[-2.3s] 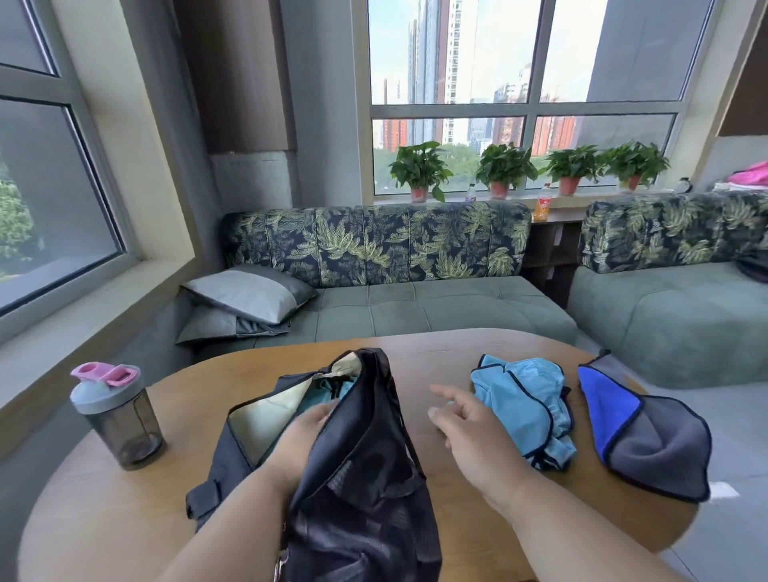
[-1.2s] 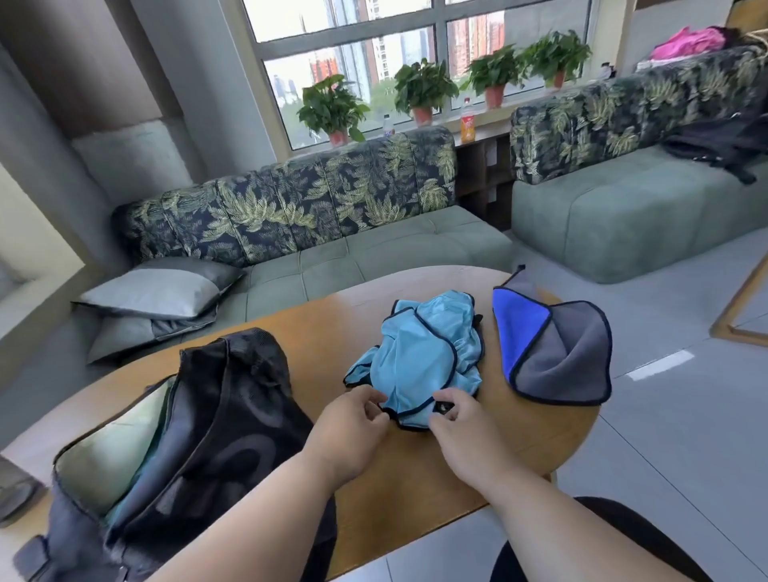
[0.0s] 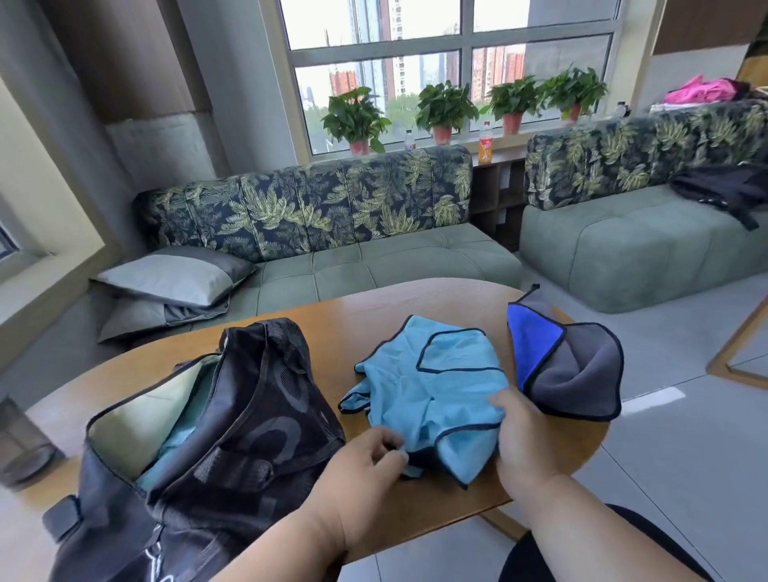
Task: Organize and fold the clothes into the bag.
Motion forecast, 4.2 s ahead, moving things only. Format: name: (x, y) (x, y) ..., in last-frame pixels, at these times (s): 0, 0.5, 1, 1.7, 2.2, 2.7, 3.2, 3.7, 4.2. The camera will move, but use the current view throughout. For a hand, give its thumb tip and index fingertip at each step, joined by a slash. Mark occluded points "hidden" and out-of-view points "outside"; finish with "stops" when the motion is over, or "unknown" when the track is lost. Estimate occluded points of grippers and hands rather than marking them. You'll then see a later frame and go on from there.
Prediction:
light blue sports vest with black trim: (432, 394) (430, 398) (431, 394) (321, 522) (404, 414) (418, 428) (403, 421) (399, 424) (417, 437)
left hand: (403, 451)/(406, 449) (376, 420)/(373, 423) (350, 416)/(356, 420) (302, 322)/(303, 334) (311, 316)/(317, 318) (328, 373)/(329, 359) (341, 442)/(323, 395) (312, 409)/(315, 377) (376, 420)/(363, 358)
right hand: (485, 399)/(474, 401) (472, 412)/(528, 360) (455, 435)/(453, 427) (361, 477)/(374, 407) (430, 351)/(442, 327) (384, 488)/(397, 453) (444, 425)/(434, 426) (461, 389)/(448, 384) (385, 435)/(385, 383)

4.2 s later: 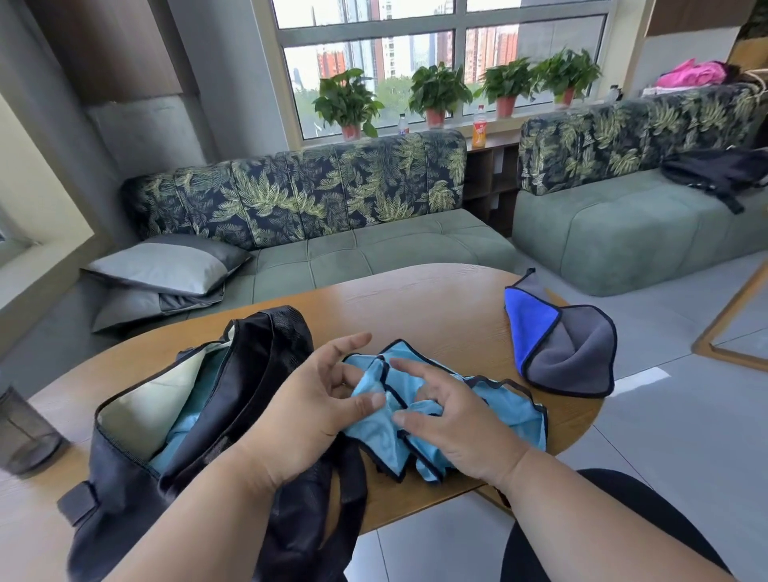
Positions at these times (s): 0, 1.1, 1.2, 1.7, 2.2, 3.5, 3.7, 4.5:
light blue sports vest with black trim: (426, 414) (423, 424) (422, 423) (421, 423) (427, 424) (297, 488) (245, 482) (407, 553)
left hand: (385, 399)/(369, 341) (353, 403)/(365, 359) (349, 394)/(357, 361) (348, 365)/(361, 344) (394, 388)/(401, 371) (105, 163)/(175, 94) unknown
right hand: (393, 414)/(391, 365) (407, 378)/(399, 383) (413, 379)/(399, 377) (409, 366)/(401, 365) (410, 302)/(411, 318) (348, 255)/(370, 299) unknown

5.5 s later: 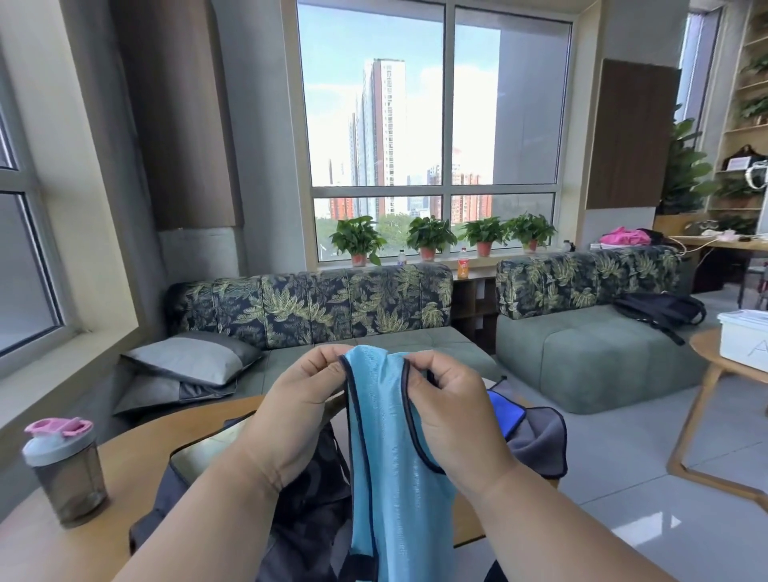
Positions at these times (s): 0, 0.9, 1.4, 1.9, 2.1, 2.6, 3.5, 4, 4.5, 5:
light blue sports vest with black trim: (396, 462) (389, 476) (365, 467) (361, 470) (360, 471) (360, 467) (416, 399) (392, 408) (395, 404) (421, 423)
left hand: (357, 360)/(364, 362) (358, 382)/(380, 376) (333, 362)/(356, 357) (329, 365)/(353, 359) (332, 367)/(353, 362) (286, 365)/(299, 361) (316, 309)/(329, 309) (326, 292)/(330, 306) (338, 290)/(346, 301) (371, 388)/(384, 410)
right hand: (396, 364)/(387, 365) (387, 378)/(398, 374) (389, 446)/(361, 442) (382, 447)/(363, 437) (375, 463)/(357, 472) (405, 430)/(418, 434) (438, 351)/(455, 357) (430, 383)/(461, 388) (426, 380)/(421, 359) (415, 371)/(409, 356)

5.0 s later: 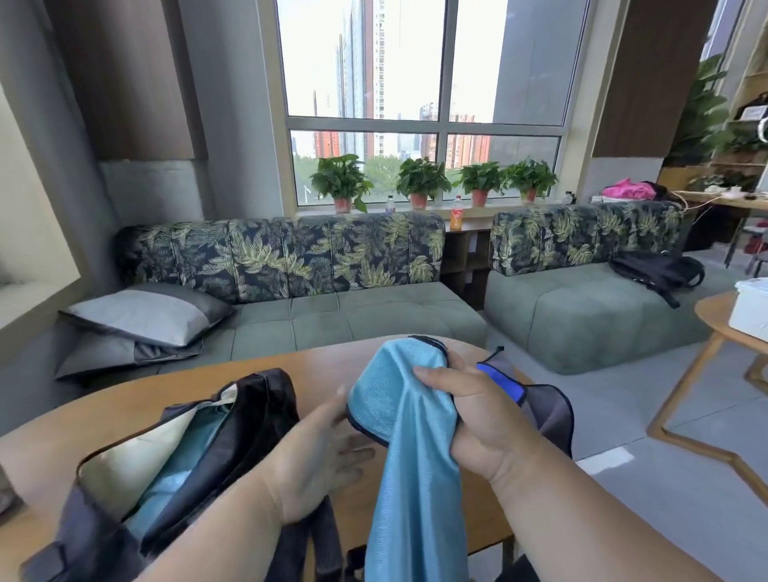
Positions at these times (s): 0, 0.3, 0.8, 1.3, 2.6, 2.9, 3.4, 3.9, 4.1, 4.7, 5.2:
light blue sports vest with black trim: (414, 450) (398, 447) (399, 450) (382, 498) (394, 554) (407, 545) (406, 369) (388, 452) (391, 475) (402, 518) (412, 512)
right hand: (408, 377)/(399, 349) (403, 353)/(385, 334) (428, 347)/(418, 325) (436, 406)/(413, 409) (446, 447)/(427, 423) (457, 444)/(438, 443) (443, 296)/(450, 306) (426, 495)/(437, 491) (434, 533)/(441, 531) (470, 570)/(463, 574) (475, 472)/(485, 492)

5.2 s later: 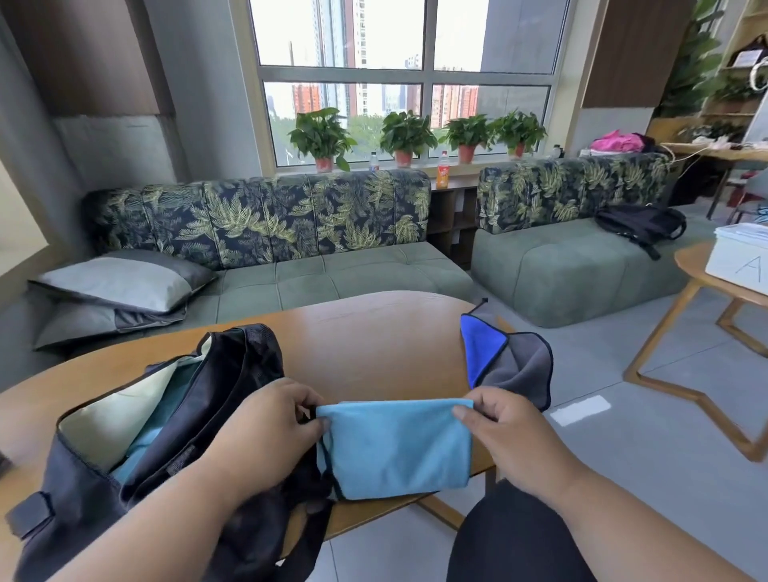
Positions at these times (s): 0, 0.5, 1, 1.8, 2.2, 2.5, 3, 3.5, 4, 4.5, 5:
light blue sports vest with black trim: (394, 446) (398, 440) (390, 442) (396, 347) (404, 420) (414, 427) (405, 432) (380, 459) stops
left hand: (326, 418)/(322, 419) (368, 436)/(360, 409) (368, 462)/(354, 421) (358, 453)/(346, 427) (368, 470)/(348, 413) (373, 503)/(379, 476) (360, 481)/(361, 492) (336, 465)/(331, 487) (336, 443)/(334, 469) (334, 448)/(335, 473) (330, 446)/(334, 472)
right hand: (453, 407)/(464, 425) (434, 424)/(451, 440) (423, 454)/(434, 465) (427, 321)/(396, 299) (427, 456)/(390, 435) (439, 480)/(406, 459) (418, 474)/(396, 467) (407, 502)/(407, 494) (404, 499)/(400, 459) (421, 449)/(414, 443) (434, 419)/(424, 435)

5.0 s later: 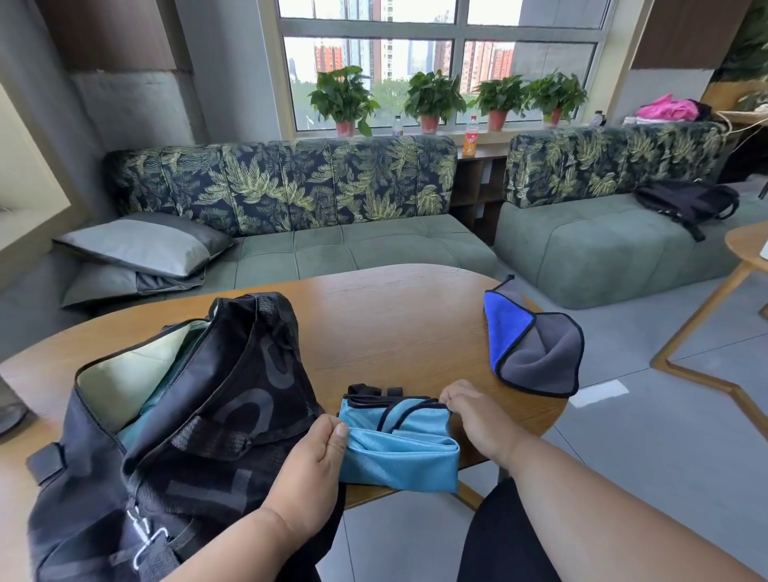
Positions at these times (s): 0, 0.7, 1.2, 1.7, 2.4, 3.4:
light blue sports vest with black trim: (396, 442) (392, 436) (391, 440) (389, 421) (386, 418) (382, 422)
left hand: (344, 422)/(348, 448) (340, 420)/(344, 446) (339, 417)/(347, 440) (338, 375)/(341, 397) (344, 397)/(338, 402) (349, 404)/(338, 397)
right hand: (453, 399)/(442, 415) (431, 377)/(435, 400) (418, 449)/(429, 440) (412, 401)/(419, 408) (401, 388)/(408, 380) (388, 413)/(396, 396)

